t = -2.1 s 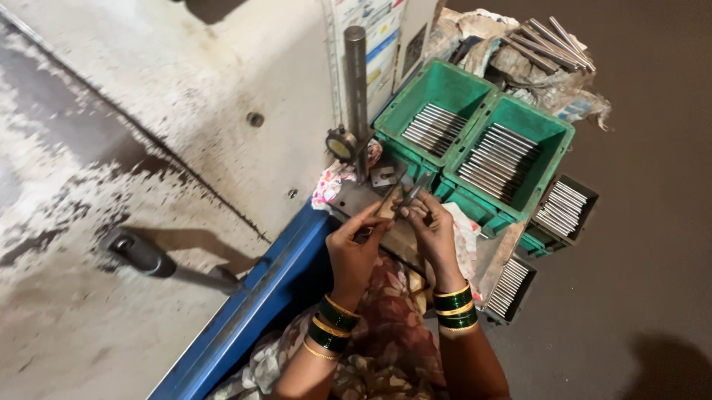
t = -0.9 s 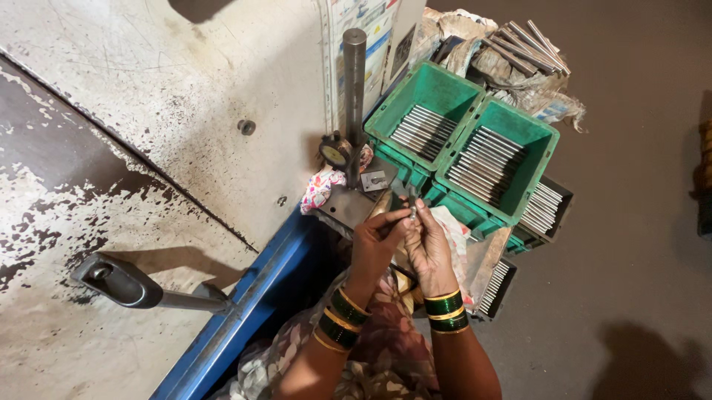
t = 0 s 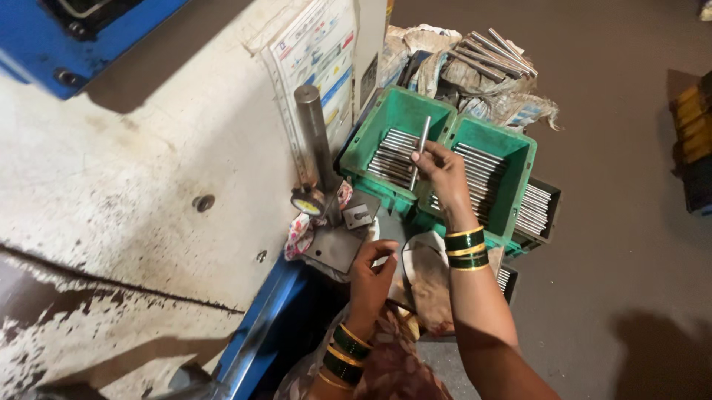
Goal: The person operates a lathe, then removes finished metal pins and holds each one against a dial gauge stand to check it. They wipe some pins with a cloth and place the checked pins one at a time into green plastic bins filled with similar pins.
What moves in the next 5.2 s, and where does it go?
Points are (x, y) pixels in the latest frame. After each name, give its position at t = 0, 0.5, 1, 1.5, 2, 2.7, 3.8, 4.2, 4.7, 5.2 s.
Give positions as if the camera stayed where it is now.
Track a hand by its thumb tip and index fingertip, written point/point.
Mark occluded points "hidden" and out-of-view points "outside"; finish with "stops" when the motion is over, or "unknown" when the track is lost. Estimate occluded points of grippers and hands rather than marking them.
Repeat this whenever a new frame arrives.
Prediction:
steel pin: (421, 152) (409, 210) (440, 300) (480, 399) (424, 303) (397, 136) (406, 131) hidden hidden hidden
steel pin: (389, 251) (393, 222) hidden hidden hidden (398, 208) (411, 197) (430, 221) (469, 236) (477, 238)
left hand: (394, 256)/(394, 246) (408, 231)/(391, 198) (444, 325)/(451, 305) outside (431, 331)/(426, 310) (398, 224)/(403, 210) (409, 201)/(414, 191) (434, 224)/(437, 210) (479, 235)/(481, 225) (483, 238)/(487, 226)
right hand: (415, 155)/(414, 145) (412, 221)/(413, 202) (435, 299)/(428, 296) (445, 363)/(442, 329) (428, 291)/(428, 272) (401, 145)/(399, 133) (407, 135)/(401, 132) (458, 171)/(455, 167) (471, 181)/(470, 181) (473, 179)/(472, 177)

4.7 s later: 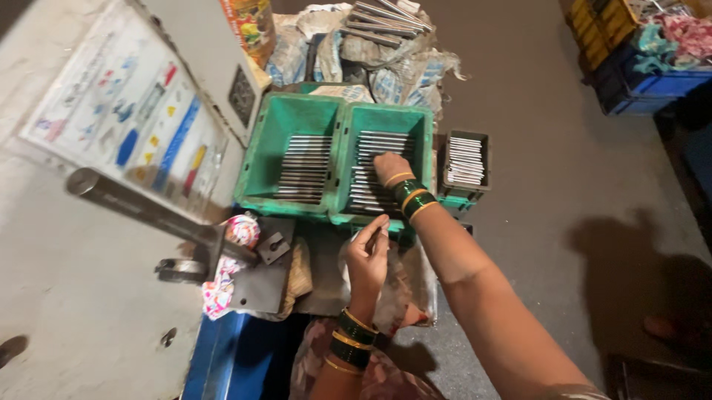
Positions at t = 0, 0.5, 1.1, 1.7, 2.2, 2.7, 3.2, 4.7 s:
steel pin: (377, 233) (388, 231) (386, 240) (336, 309) (334, 371) (353, 349) (370, 360) (339, 363)
steel pin: hidden hidden (370, 154) (358, 272) hidden hidden hidden (393, 258)
white cloth with red patches: (398, 283) (398, 283) (398, 283) (398, 283) (370, 272) (378, 275) (380, 306) (349, 312)
left hand: (385, 230)/(385, 219) (394, 230)/(395, 215) (394, 241)/(396, 226) (355, 312)/(335, 287) (348, 361)/(342, 346) (361, 350)/(353, 334) (373, 377)/(374, 355) (354, 375)/(355, 355)
right hand: (378, 166)/(379, 165) (380, 163)/(379, 161) (382, 163)/(380, 152) (358, 303)/(357, 284) (362, 317)/(360, 278) (399, 304)/(383, 291) (386, 327)/(371, 336) (356, 352)/(349, 342)

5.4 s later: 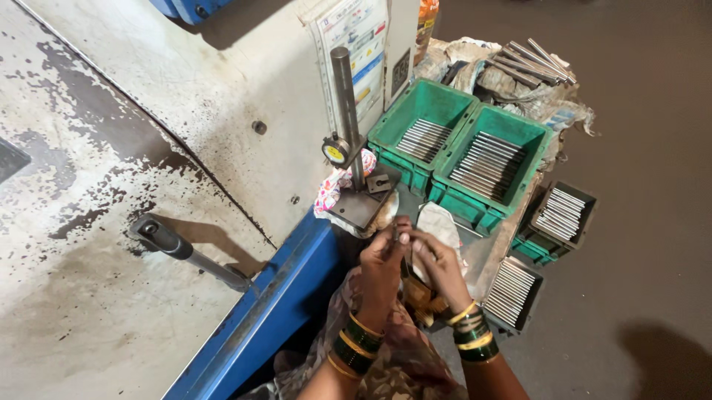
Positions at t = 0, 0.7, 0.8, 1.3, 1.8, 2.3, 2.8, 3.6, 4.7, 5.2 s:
steel pin: (395, 236) (311, 256) (312, 249) (226, 279) (135, 309) (18, 323) outside outside outside outside
sliding lathe door with handle: (100, 211) (100, 211) (100, 211) outside outside outside outside outside stops
left hand: (406, 237)/(407, 224) (317, 255)/(306, 248) (263, 269)/(235, 261) (199, 255)/(203, 251) (98, 352)/(113, 332) outside outside outside outside outside
right hand: (417, 251)/(413, 237) (364, 240)/(350, 239) (353, 230)/(342, 233) (287, 235)/(274, 246) (210, 253)/(196, 270) (92, 263)/(91, 284) outside (1, 179)/(5, 195) outside outside

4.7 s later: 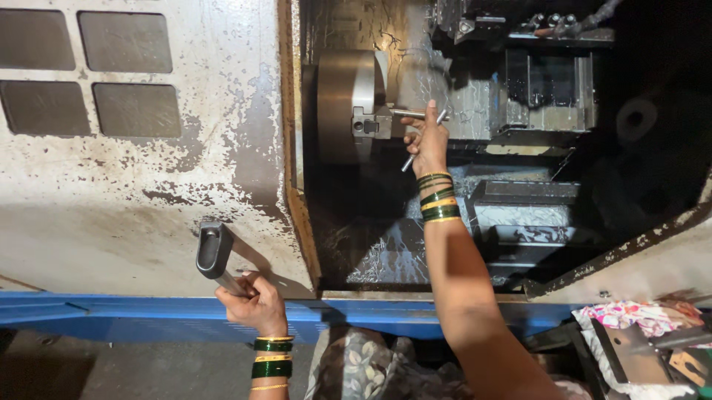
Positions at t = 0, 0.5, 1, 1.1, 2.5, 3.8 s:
steel pin: (409, 113) (407, 109) (406, 107) (406, 106) (402, 132) hidden
steel pin: (424, 141) (419, 145) (410, 131) (409, 130) (511, 192) hidden
sliding lathe door with handle: (122, 161) (122, 161) (122, 161) (122, 161) (153, 154) (409, 160)
left hand: (248, 271)/(244, 285) (249, 269)/(245, 284) (252, 267)/(244, 282) (251, 268)/(244, 282) (291, 311)/(284, 317) (574, 319)/(564, 320)
right hand: (432, 102)/(414, 115) (409, 125)/(424, 105) (396, 125)/(425, 103) (396, 122)/(425, 102) (499, 183)/(502, 166) unknown

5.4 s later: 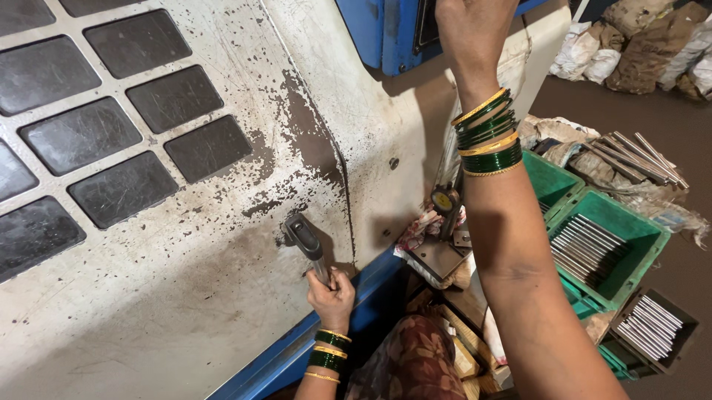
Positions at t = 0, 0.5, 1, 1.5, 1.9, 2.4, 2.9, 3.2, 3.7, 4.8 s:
steel pin: hidden hidden hidden (500, 250) (488, 285) (480, 299) (472, 300) (466, 301) (455, 302) (416, 311)
white cloth with red patches: (494, 331) (494, 331) (494, 331) (494, 331) (494, 331) (533, 329) (477, 310) (466, 301) (470, 293) (460, 310)
left hand: (334, 267)/(329, 275) (333, 266)/(328, 277) (342, 279)/(325, 276) (469, 311)/(457, 283) (480, 319)/(483, 311) (483, 327)/(481, 328) (481, 337)/(479, 323) (478, 354)/(475, 337) (454, 330)/(461, 329) (417, 302)/(435, 304)

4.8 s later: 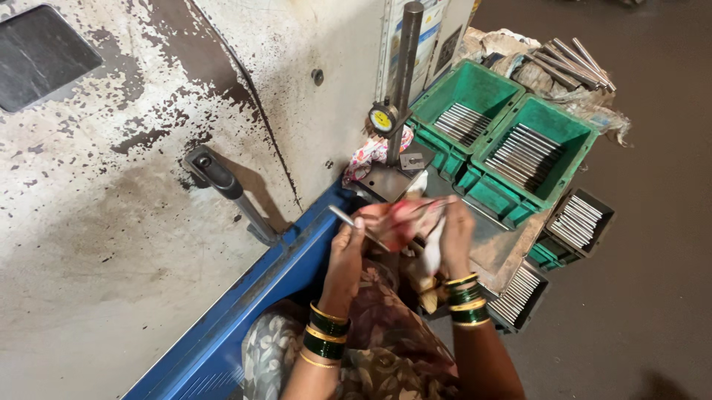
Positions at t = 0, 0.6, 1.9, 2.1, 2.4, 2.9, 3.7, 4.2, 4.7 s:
steel pin: (358, 228) (385, 198) (378, 172) (377, 170) (374, 166) (374, 158) (373, 153) (374, 155) (387, 172)
white cloth with red patches: (409, 226) (479, 227) stops
left hand: (358, 218)/(377, 218) (393, 206)/(386, 188) (386, 183)/(382, 177) (382, 178)/(379, 173) (377, 172)/(377, 166) (376, 165)/(373, 155) (372, 161)/(373, 153) (372, 161)/(372, 154) (385, 177)/(384, 171)
right hand: (453, 201)/(437, 207) (400, 226)/(403, 188) (381, 171)/(388, 165) (380, 168)/(386, 162) (378, 163)/(385, 157) (375, 155)/(382, 147) (374, 152)/(382, 146) (375, 154)/(383, 148) (387, 171)/(397, 167)

